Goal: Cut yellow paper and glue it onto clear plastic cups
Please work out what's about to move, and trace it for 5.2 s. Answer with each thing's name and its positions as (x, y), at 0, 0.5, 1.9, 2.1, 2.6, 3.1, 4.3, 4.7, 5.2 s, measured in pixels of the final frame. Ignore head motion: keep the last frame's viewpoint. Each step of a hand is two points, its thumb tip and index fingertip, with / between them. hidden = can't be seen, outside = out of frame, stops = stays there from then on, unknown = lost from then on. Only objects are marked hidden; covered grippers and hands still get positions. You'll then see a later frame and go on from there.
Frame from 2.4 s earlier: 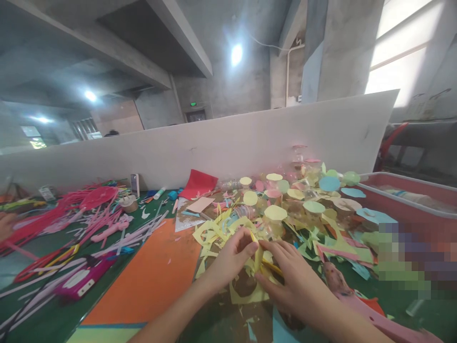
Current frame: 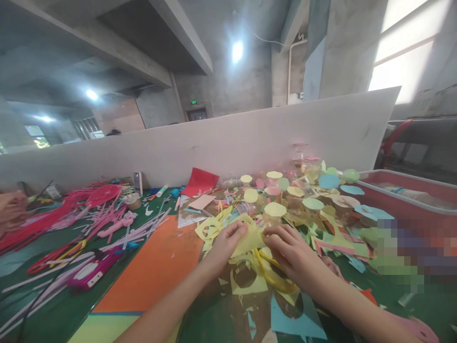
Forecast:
yellow paper square: (247, 236) (251, 243) (272, 232) (270, 234) (265, 243) (261, 253) (266, 260) stops
clear plastic cup: hidden hidden hidden hidden hidden (246, 225) (266, 241) stops
left hand: (247, 225)/(243, 237) (246, 223)/(242, 236) (224, 210)/(224, 214) (225, 219)/(223, 215) (217, 217)/(220, 213) (239, 223)/(238, 219) (266, 254)/(270, 255) (265, 253)/(268, 254) (262, 251)/(266, 251)
right hand: (275, 248)/(263, 251) (283, 252)/(260, 256) (277, 231)/(274, 223) (276, 232)/(274, 225) (273, 239)/(269, 234) (267, 242)/(268, 238) (279, 251)/(284, 257) (275, 246)/(282, 255) (275, 243)/(283, 254)

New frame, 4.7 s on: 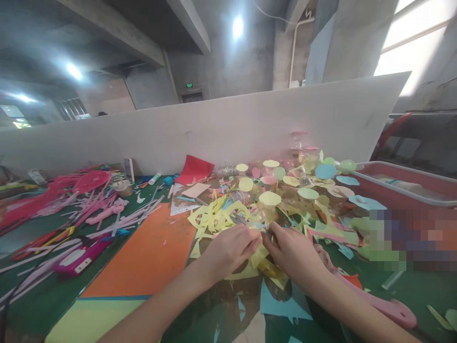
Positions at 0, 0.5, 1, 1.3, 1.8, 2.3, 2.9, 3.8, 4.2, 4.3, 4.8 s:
clear plastic cup: (258, 229) (257, 229) (255, 228) (252, 224) (250, 221) (249, 218) (252, 221) (249, 228) stops
left hand: (256, 242)/(259, 243) (254, 239)/(258, 239) (247, 230)/(249, 227) (243, 222)/(243, 220) (241, 216)/(240, 216) (238, 213)/(236, 212) (242, 217)/(241, 216) (247, 226)/(247, 227) (250, 229)/(247, 219) (248, 230)/(247, 220) (246, 224)/(242, 228)
right hand: (267, 234)/(273, 243) (268, 232)/(275, 242) (266, 228)/(274, 244) (265, 224)/(271, 243) (265, 224)/(269, 241) (264, 219)/(259, 227) (267, 220)/(262, 216) (259, 237)/(249, 224) (261, 235)/(253, 222) (258, 238)/(250, 224) (263, 234)/(256, 218)

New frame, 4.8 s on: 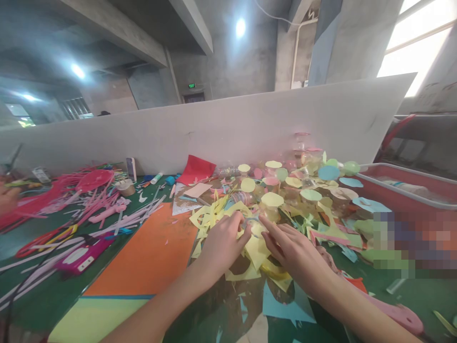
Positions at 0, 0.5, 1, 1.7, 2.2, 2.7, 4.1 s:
clear plastic cup: (252, 227) (255, 226) (257, 218) (260, 225) (268, 220) (269, 222) (263, 216)
left hand: (248, 225)/(244, 229) (248, 223)/(242, 234) (246, 212)/(247, 226) (234, 210)/(244, 205) (263, 216)/(265, 216) (248, 218)/(265, 219) (265, 226)/(262, 209)
right hand: (266, 235)/(258, 219) (267, 228)/(259, 221) (267, 211)/(259, 213) (268, 219)/(262, 218) (272, 216)/(265, 216) (273, 216)/(264, 214) (276, 212)/(268, 213)

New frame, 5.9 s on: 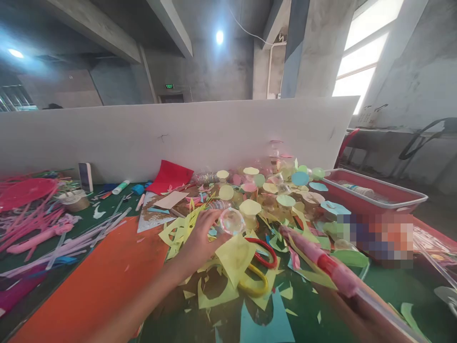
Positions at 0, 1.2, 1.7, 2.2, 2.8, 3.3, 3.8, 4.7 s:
clear plastic cup: (231, 223) (227, 228) (228, 229) (228, 228) (228, 227) (236, 235) (239, 238) (233, 230)
left hand: (227, 231)/(228, 214) (226, 239)/(222, 222) (226, 239)/(222, 224) (225, 238)/(222, 224) (224, 236)/(221, 223) (230, 246)/(226, 230) (232, 248)/(229, 231) (228, 241)/(224, 226)

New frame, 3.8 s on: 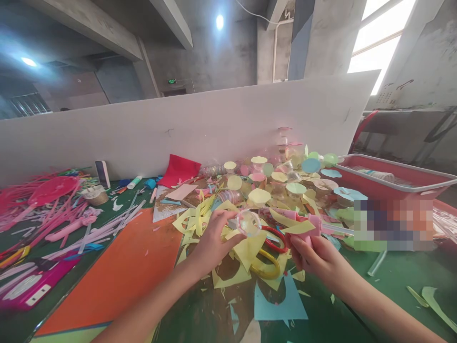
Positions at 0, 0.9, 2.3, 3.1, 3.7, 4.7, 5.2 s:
clear plastic cup: (248, 224) (242, 217) (239, 213) (251, 226) (251, 227) (248, 224) (236, 211)
left hand: (241, 233)/(238, 217) (237, 227)/(233, 214) (233, 223)/(229, 211) (244, 236)/(244, 219) (246, 236)/(245, 221) (242, 233)/(242, 218) (231, 219)/(229, 208)
right hand: (289, 236)/(300, 266) (291, 236)/(302, 262) (287, 243)/(295, 264) (295, 235)/(311, 265) (295, 236)/(307, 269) (295, 236)/(312, 271) (296, 227)/(309, 243)

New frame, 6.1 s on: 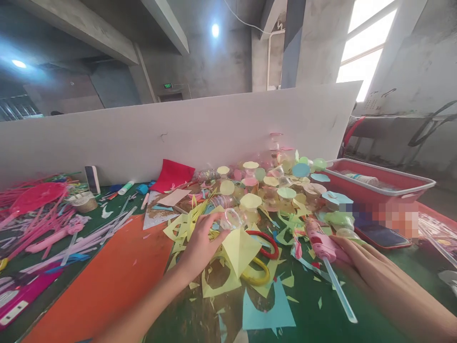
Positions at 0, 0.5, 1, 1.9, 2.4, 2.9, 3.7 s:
yellow paper square: (241, 250) (241, 250) (234, 247) (255, 221) (252, 217) (245, 218) (235, 227)
clear plastic cup: (230, 220) (230, 220) (224, 213) (224, 213) (234, 225) (236, 227) (228, 233)
pink hot glue gun: (323, 247) (319, 250) (329, 256) stops
left hand: (224, 229)/(223, 217) (223, 229)/(223, 217) (220, 224)/(216, 212) (219, 224)/(215, 211) (232, 236)/(230, 222) (234, 238)/(233, 223) (233, 238)/(232, 227)
right hand: (333, 258)/(328, 243) (331, 258)/(320, 244) (233, 271)/(238, 240) (262, 223)/(251, 223) (255, 212)/(247, 208) (248, 218)/(239, 207) (234, 240)/(233, 215)

